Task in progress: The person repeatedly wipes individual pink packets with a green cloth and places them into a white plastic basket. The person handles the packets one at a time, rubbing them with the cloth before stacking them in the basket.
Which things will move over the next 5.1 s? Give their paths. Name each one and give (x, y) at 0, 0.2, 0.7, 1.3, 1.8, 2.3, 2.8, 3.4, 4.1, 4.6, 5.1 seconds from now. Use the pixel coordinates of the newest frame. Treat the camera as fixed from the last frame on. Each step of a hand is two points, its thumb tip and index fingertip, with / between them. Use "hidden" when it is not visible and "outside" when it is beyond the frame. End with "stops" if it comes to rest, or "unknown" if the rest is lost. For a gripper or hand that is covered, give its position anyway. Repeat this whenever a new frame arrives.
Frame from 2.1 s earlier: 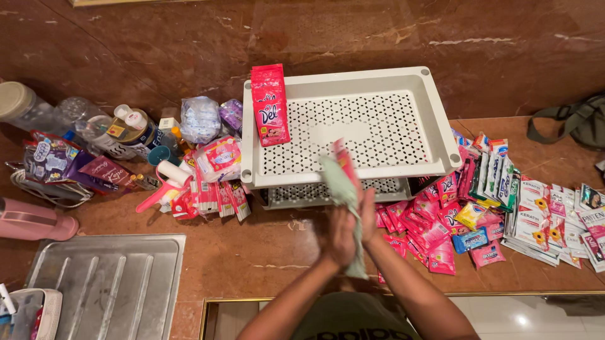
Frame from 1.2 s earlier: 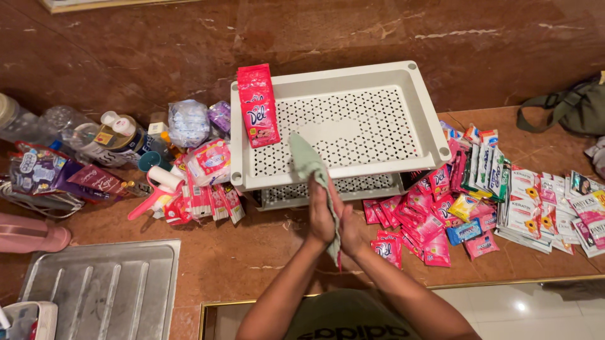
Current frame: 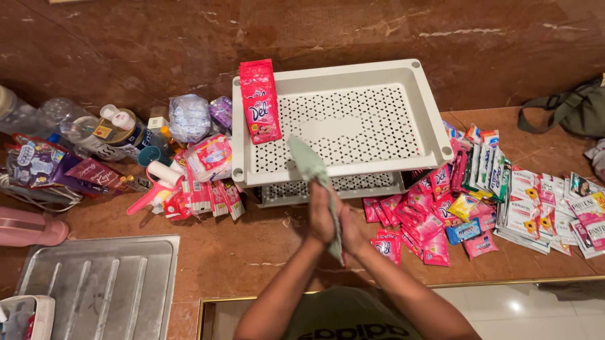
light green cloth: (317, 177) (316, 173) (307, 164) (305, 195) (321, 190) (334, 188) (361, 201) (356, 195) (341, 193) (336, 189) (312, 169)
pink Del twin sachet: (340, 227) (342, 233) (345, 247) (330, 201) (338, 180) (333, 157) (376, 153) (359, 148) (338, 161) (338, 165) (320, 202)
left hand: (320, 190)/(327, 169) (313, 186)/(325, 169) (315, 185)/(316, 168) (302, 171)/(307, 166) (332, 197)/(338, 189) (338, 212)/(347, 190) (361, 227)/(366, 191) (357, 221)/(357, 191) (345, 213)/(345, 186) (343, 206)/(337, 181) (310, 180)/(322, 166)
right hand: (347, 204)/(324, 182) (347, 219)/(329, 180) (330, 221)/(325, 187) (346, 201)/(343, 180) (333, 199)/(335, 176) (348, 186)/(337, 171) (408, 174)/(378, 146) (389, 184)/(358, 151) (373, 187)/(335, 174) (365, 192)/(337, 160) (345, 213)/(320, 188)

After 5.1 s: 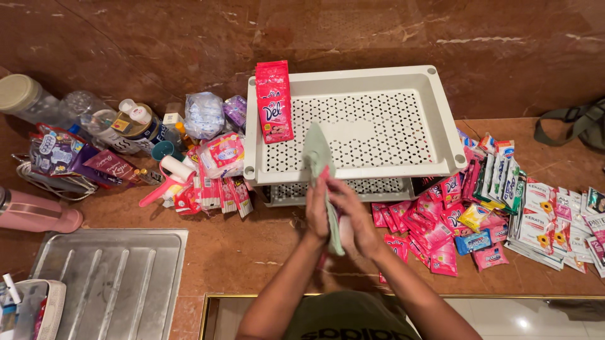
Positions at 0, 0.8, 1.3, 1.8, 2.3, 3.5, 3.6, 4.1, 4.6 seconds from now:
light green cloth: (320, 170) (338, 190) (338, 179) (350, 212) (355, 201) (343, 217) (323, 208) (352, 229) (340, 217)
pink Del twin sachet: (327, 203) (335, 269) (350, 269) (357, 177) (361, 168) (341, 170) (328, 181) (354, 170) (363, 195)
left hand: (318, 181)/(330, 167) (337, 209)/(341, 172) (348, 206)/(344, 172) (339, 194)/(350, 192) (350, 221)/(361, 194) (331, 210)/(342, 187) (312, 192)/(334, 179) (358, 216)/(361, 191) (354, 208)/(347, 207)
right hand: (353, 215)/(327, 190) (368, 209)/(350, 154) (374, 195)/(355, 150) (373, 185)/(372, 162) (367, 180)/(372, 142) (346, 187)/(344, 150) (333, 205)/(326, 167) (359, 190)/(368, 155) (385, 192)/(367, 188)

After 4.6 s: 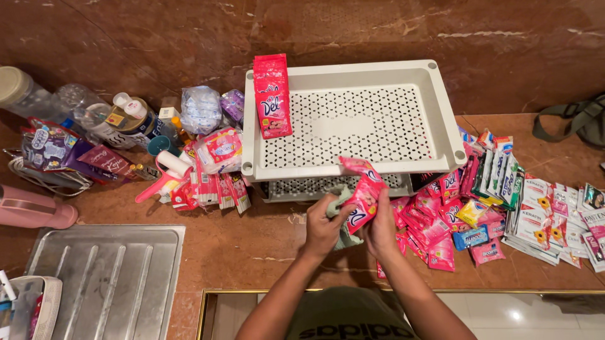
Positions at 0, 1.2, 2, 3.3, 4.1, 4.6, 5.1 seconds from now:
light green cloth: (340, 215) (361, 251) (327, 183) (332, 181) (335, 191) (315, 207) (286, 214)
pink Del twin sachet: (363, 194) (339, 178) (346, 257) (350, 257) (349, 232) (346, 229) (352, 212)
left hand: (354, 207)/(347, 205) (345, 220)/(358, 196) (332, 200)/(329, 161) (336, 193)/(328, 159) (323, 175)/(319, 168) (302, 186)/(300, 185) (319, 206)/(306, 193)
right hand: (385, 190)/(367, 187) (351, 204)/(363, 169) (372, 206)/(336, 186) (367, 205)/(338, 181) (344, 208)/(331, 189) (343, 214)/(324, 197) (366, 196)/(349, 176)

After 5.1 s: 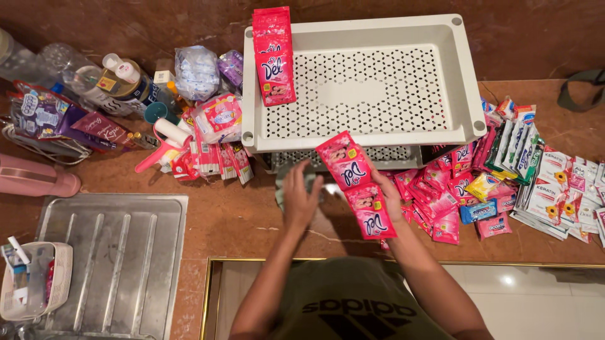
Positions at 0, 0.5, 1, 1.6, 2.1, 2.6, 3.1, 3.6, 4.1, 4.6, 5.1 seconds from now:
light green cloth: (287, 187) (307, 198) (307, 198) (307, 198) (307, 198) (307, 198) (307, 198) (322, 181) (330, 190) (344, 187) (362, 195)
pink Del twin sachet: (357, 186) (352, 180) (334, 161) (283, 88) (272, 73) (277, 78) stops
pink Del sachet: hidden hidden hidden hidden hidden hidden hidden hidden (441, 173) (399, 174) (366, 160)
left hand: (323, 178)/(309, 164) (349, 191)/(346, 175) (326, 168)/(323, 144) (280, 97)/(291, 57) (285, 80)/(290, 68) (294, 81)/(301, 70) (304, 107)/(313, 83) (331, 203)/(324, 186) (319, 183)/(320, 177) (337, 182)/(334, 167) (361, 213)/(362, 182)
right hand: (374, 170)/(356, 148) (376, 168)/(366, 139) (340, 174)/(337, 164) (339, 164)/(342, 141) (348, 173)/(349, 153) (358, 178)/(357, 161) (397, 179)/(398, 169) (434, 184)/(445, 172) (432, 181)/(436, 174) (420, 183)/(414, 187) (378, 178)/(366, 150)

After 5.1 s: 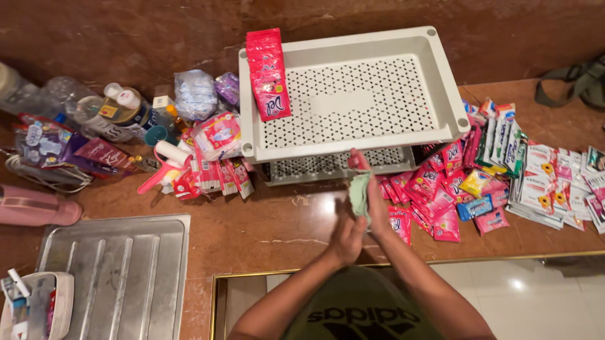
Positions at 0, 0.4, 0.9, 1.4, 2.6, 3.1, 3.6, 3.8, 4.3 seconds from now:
light green cloth: (359, 196) (362, 205) (349, 198) (310, 178) (325, 204) (311, 174) (343, 196) (313, 169) (316, 163)
pink Del sachet: (359, 165) (357, 161) (346, 159) hidden hidden (329, 210) (339, 170) (331, 198) (337, 197)
left hand: (360, 217)/(358, 187) (355, 219)/(364, 189) (338, 213)/(341, 172) (305, 172)/(302, 157) (323, 185)/(307, 147) (290, 168)/(308, 167) (347, 202)/(328, 165) (308, 172)/(314, 159) (316, 174)/(313, 157)
right hand: (372, 181)/(358, 156) (382, 187)/(365, 142) (355, 199)/(348, 149) (328, 215)/(319, 179) (341, 197)/(327, 169) (339, 204)/(317, 197) (348, 174)/(331, 158) (341, 201)/(325, 189) (344, 196)/(327, 191)

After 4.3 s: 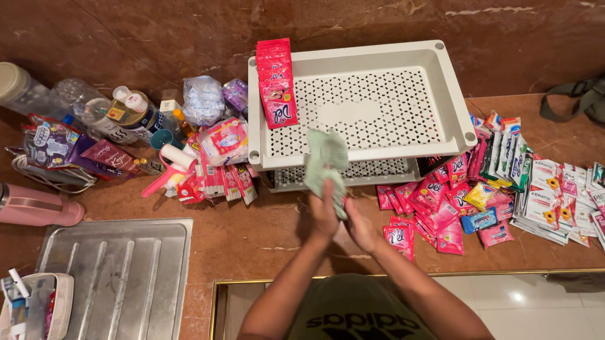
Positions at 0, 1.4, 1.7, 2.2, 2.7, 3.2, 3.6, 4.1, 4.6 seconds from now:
light green cloth: (326, 168) (320, 175) (333, 189) (342, 196) (338, 190) (334, 196) (323, 192) (328, 180) (336, 183)
pink Del sachet: (345, 203) (329, 177) (336, 164) (343, 163) (341, 164) (339, 172) (351, 179) (348, 177) (344, 175)
left hand: (327, 180)/(324, 163) (320, 179)/(325, 160) (336, 192)/(335, 167) (341, 193)/(345, 172) (339, 191)/(337, 170) (336, 185)/(340, 179) (326, 185)/(327, 180) (330, 181)/(324, 149) (342, 183)/(329, 151)
right hand: (352, 202)/(335, 197) (348, 217)/(330, 177) (356, 199)/(342, 157) (362, 200)/(349, 154) (362, 203)/(345, 158) (352, 195)/(351, 165) (359, 186)/(357, 165) (357, 206)/(333, 180) (369, 201)/(343, 170)

